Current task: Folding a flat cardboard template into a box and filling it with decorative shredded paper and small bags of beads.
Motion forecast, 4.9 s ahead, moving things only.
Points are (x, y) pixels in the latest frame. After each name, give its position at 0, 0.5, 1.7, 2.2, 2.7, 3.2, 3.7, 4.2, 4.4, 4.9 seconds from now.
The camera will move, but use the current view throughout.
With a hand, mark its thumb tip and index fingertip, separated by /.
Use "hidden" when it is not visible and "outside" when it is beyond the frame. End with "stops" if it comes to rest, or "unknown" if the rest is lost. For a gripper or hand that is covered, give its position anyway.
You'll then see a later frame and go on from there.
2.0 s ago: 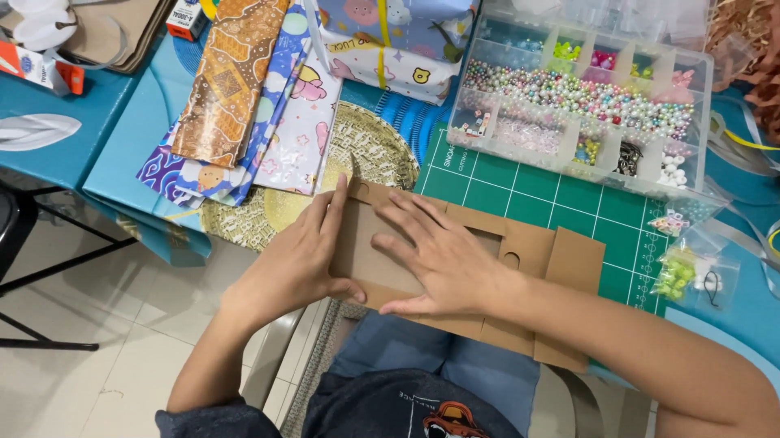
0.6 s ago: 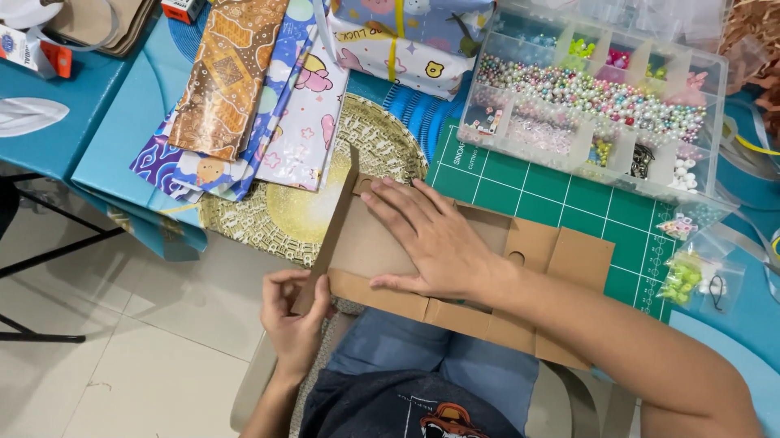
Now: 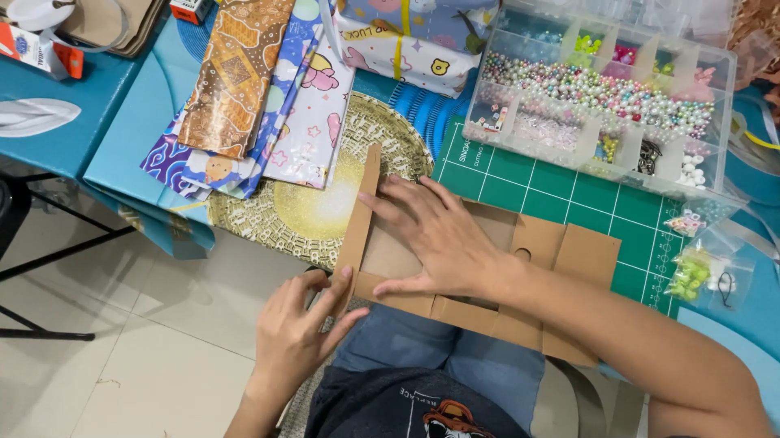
brown cardboard box template: (478, 262) (478, 261) (498, 273) (492, 272) (508, 262) stops
left hand: (366, 310)/(347, 268) (366, 301)/(318, 249) outside/(554, 359) (512, 382)/(567, 299) (586, 354)/(634, 323) (565, 352)/(641, 360) (608, 374)/(649, 368) (616, 376)/(656, 371) (603, 373)/(665, 375) (600, 372)/(668, 372)
right hand: (373, 296)/(363, 198) (413, 273)/(400, 178) (699, 354)/(706, 330) (675, 374)/(672, 346) (638, 376)/(636, 358) (616, 377)/(630, 377) (625, 386)/(629, 396) (623, 389)/(622, 403) (621, 388)/(622, 403) (628, 388)/(629, 395)

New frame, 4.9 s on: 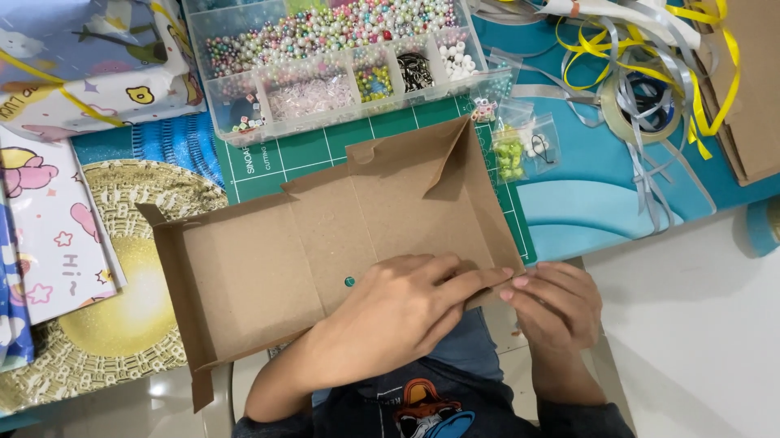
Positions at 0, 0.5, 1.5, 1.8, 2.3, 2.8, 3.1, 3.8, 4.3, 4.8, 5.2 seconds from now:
brown cardboard box template: (341, 249) (330, 248) (325, 254) (336, 248) (348, 239) (348, 238) (349, 235) (350, 236) (358, 227) (344, 234) (341, 249)
left hand: (463, 302)/(507, 271) (357, 330)/(368, 302) (351, 317)/(344, 313) (351, 333)/(370, 315) (371, 336)/(389, 303) (387, 334)/(392, 303) (378, 324)/(389, 297) (349, 353)/(369, 318) (274, 348)/(254, 337) (252, 360)/(257, 353) (255, 394)/(265, 385)
right hand: (507, 287)/(509, 293) (500, 288)/(490, 273) (409, 321)/(405, 333) (402, 321)/(405, 338) (401, 322)/(404, 333) (405, 319)/(413, 327) (409, 322)/(423, 305) (401, 300)/(407, 308) (400, 299)/(409, 293) (404, 290)/(402, 297) (288, 382)/(278, 366)

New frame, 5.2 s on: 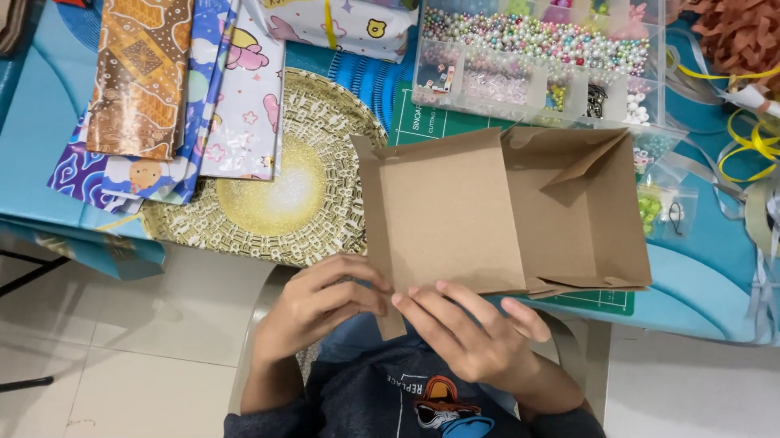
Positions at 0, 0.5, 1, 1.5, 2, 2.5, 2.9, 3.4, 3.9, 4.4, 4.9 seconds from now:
brown cardboard box template: (507, 215) (513, 209) (516, 208) (519, 203) (517, 195) (523, 202) (533, 201) (550, 181) (593, 205) (616, 208) (618, 221)
left hand: (376, 306)/(382, 304) (380, 289)/(378, 284) (403, 296)/(401, 289) (409, 297)/(408, 289) (411, 300)/(427, 285) (412, 295)/(429, 288) (385, 250)/(411, 257) (469, 236)/(445, 203) (465, 174)/(572, 133) (510, 148)/(622, 119) (523, 311)/(541, 300)
right hand: (408, 309)/(403, 292) (415, 309)/(417, 305) (408, 310)/(416, 322) (412, 304)/(420, 308) (429, 301)/(426, 302) (444, 317)/(449, 311) (665, 258)/(662, 230) (642, 189)/(656, 148) (621, 251)/(677, 202) (705, 213)/outside (721, 287)/outside

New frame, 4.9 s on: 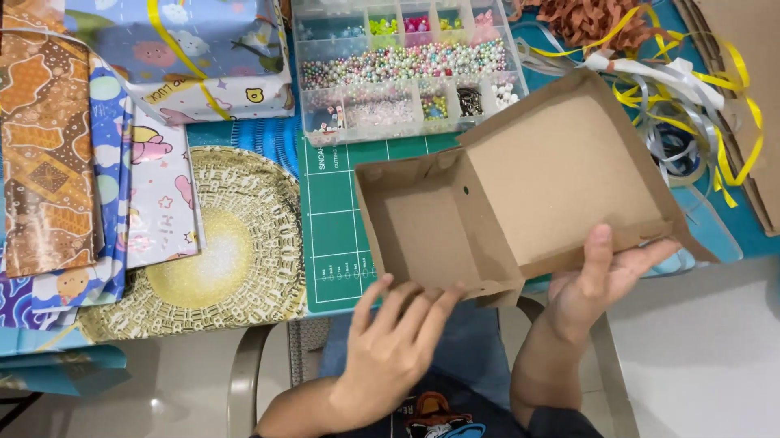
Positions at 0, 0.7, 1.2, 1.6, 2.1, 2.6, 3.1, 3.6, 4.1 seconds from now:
brown cardboard box template: (500, 195) (436, 186) (442, 186) (442, 191) (455, 199) stops
left hand: (443, 299)/(456, 284) (398, 266)/(392, 267) (386, 293)/(408, 290) (398, 314)/(413, 306) (429, 287)/(441, 276) (434, 284)/(436, 277) (435, 279)/(432, 288) (443, 277)/(438, 278) (450, 280)/(436, 287)
right hand: (604, 226)/(681, 207) (536, 278)/(566, 281) (483, 246)/(486, 256) (500, 235)/(498, 246) (462, 281)/(455, 285) (446, 286)/(456, 289) (463, 300)/(447, 301) (450, 289)/(445, 300) (454, 292)/(454, 296)

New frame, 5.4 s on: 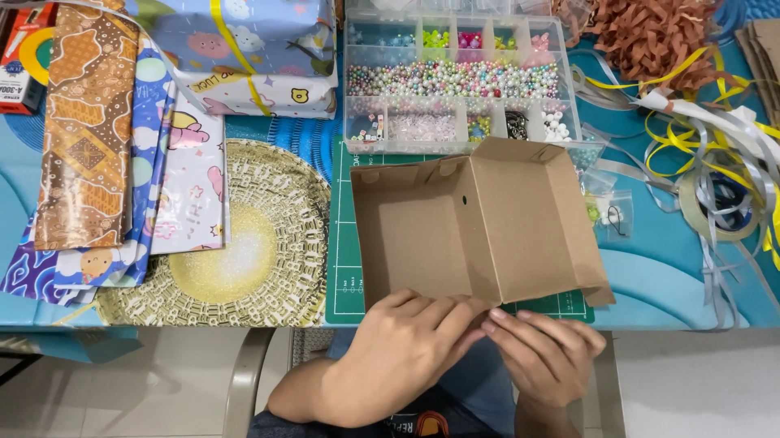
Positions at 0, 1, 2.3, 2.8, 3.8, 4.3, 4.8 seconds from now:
left hand: (485, 329)/(478, 310) (476, 319)/(471, 317) (394, 323)/(404, 304) (389, 316)/(402, 302) (409, 342)/(411, 301) stops
right hand: (493, 328)/(487, 324) (503, 321)/(492, 327) (416, 331)/(410, 326) (416, 327)/(414, 337) (406, 324)/(408, 334) (408, 325)/(409, 330) (402, 327)/(408, 331)

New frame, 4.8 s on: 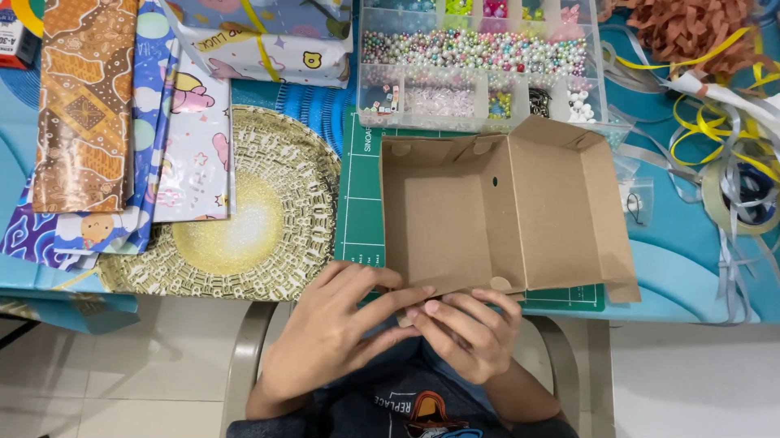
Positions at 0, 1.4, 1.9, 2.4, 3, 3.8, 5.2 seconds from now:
brown cardboard box template: (507, 212) (508, 205) (495, 211) (487, 218) (441, 209) (427, 197) (422, 196)
left hand: (418, 328)/(426, 286) (418, 298)/(416, 282) (388, 281)/(393, 282) (554, 330)/(563, 309) (497, 308)/(498, 315) (527, 284)/(531, 277) (511, 287)/(533, 284)
right hand: (411, 307)/(417, 311) (429, 301)/(454, 297) (439, 313)/(453, 305) (611, 292)/(600, 284) (587, 293)/(574, 289) (532, 316)/(551, 290) (537, 292)/(546, 298)

